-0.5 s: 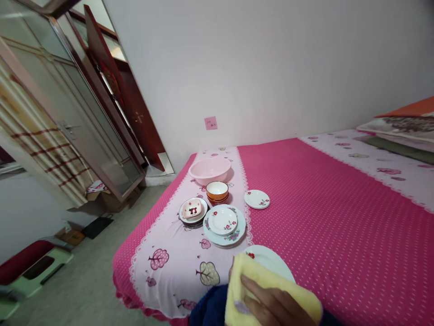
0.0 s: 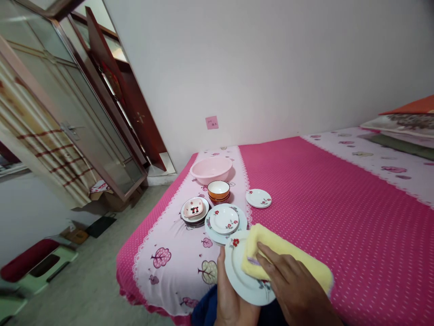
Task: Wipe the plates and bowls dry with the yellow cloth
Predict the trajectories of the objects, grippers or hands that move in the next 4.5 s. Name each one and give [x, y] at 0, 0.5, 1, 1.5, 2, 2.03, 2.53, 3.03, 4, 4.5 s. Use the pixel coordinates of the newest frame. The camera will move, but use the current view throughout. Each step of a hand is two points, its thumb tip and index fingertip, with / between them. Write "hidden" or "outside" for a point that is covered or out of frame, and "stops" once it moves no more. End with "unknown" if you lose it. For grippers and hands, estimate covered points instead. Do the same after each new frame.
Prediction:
white plate with red flowers: [253, 268] [260, 264] [258, 266] [250, 244] [260, 264] [260, 263] [250, 252] [256, 255] [249, 247] [269, 269]
yellow cloth: [285, 260] [279, 250] [273, 241] [275, 270] [265, 240] [268, 238] [275, 254] [260, 272] [273, 279] hidden
left hand: [227, 245]/[247, 236] [231, 259]/[246, 262] [231, 243]/[248, 235] [226, 224]/[252, 223] [237, 243]/[252, 235] [236, 242]/[252, 233] [226, 233]/[245, 226] [240, 250]/[252, 250] [226, 228]/[247, 224] [259, 249]/[274, 247]

